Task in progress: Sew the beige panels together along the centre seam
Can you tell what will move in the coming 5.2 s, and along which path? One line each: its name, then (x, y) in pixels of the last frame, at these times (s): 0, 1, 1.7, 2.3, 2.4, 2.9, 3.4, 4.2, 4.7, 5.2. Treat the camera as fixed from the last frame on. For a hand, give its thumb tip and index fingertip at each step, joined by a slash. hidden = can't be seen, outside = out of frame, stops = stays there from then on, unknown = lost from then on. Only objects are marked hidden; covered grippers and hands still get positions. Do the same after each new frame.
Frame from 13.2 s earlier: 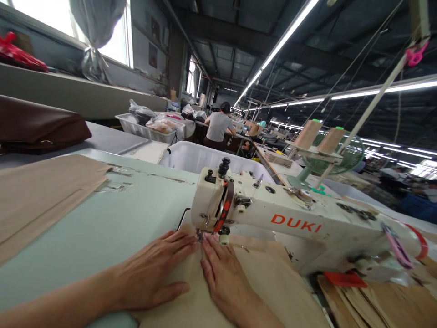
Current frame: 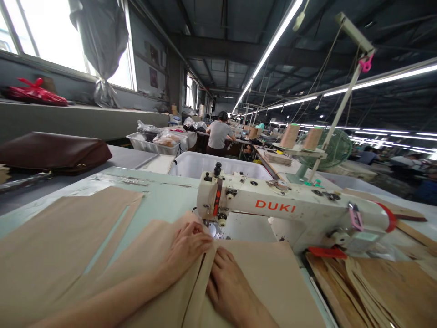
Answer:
beige rectangular panel with zipper: (259, 287) (260, 284) (258, 289) (255, 288) (255, 286) (254, 281) (252, 274) (252, 259) (254, 268) hidden
beige panel with long slit: (150, 278) (152, 277) (151, 285) (152, 280) (153, 278) (155, 271) (154, 262) (164, 248) (164, 253) (151, 285)
left hand: (208, 241)/(212, 236) (197, 258)/(201, 246) (192, 270)/(204, 251) (195, 278)/(203, 252) (193, 278)/(204, 252) (192, 277)/(206, 252) (191, 277)/(204, 249) (196, 262)/(207, 235) (197, 259)/(208, 236) outside
right hand: (204, 279)/(197, 259) (210, 289)/(197, 260) (203, 283)/(195, 261) (208, 283)/(198, 259) (208, 283)/(197, 259) (219, 251)/(213, 242) (207, 260)/(201, 246) (211, 248)/(205, 234) (212, 245)/(205, 232) unknown

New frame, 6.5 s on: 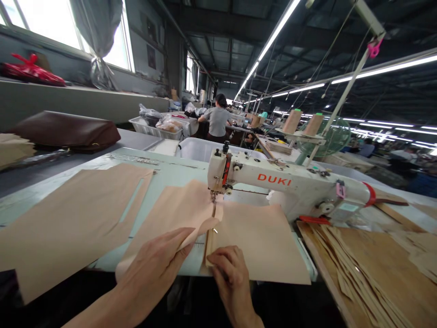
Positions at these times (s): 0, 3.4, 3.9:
beige rectangular panel with zipper: (254, 239) (255, 215) (256, 214)
beige panel with long slit: (171, 226) hidden (184, 203)
right hand: (214, 265)/(208, 263) (218, 207)/(217, 206) (219, 199)/(220, 197)

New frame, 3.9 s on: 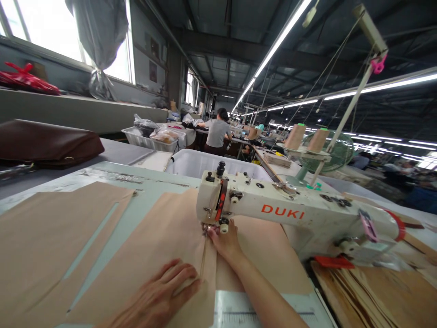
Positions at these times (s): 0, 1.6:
beige rectangular panel with zipper: (259, 253) (251, 232)
beige panel with long slit: (160, 251) (173, 217)
left hand: outside/(212, 286) (199, 284)/(212, 239)
right hand: (213, 231)/(214, 227) (221, 237)/(215, 236)

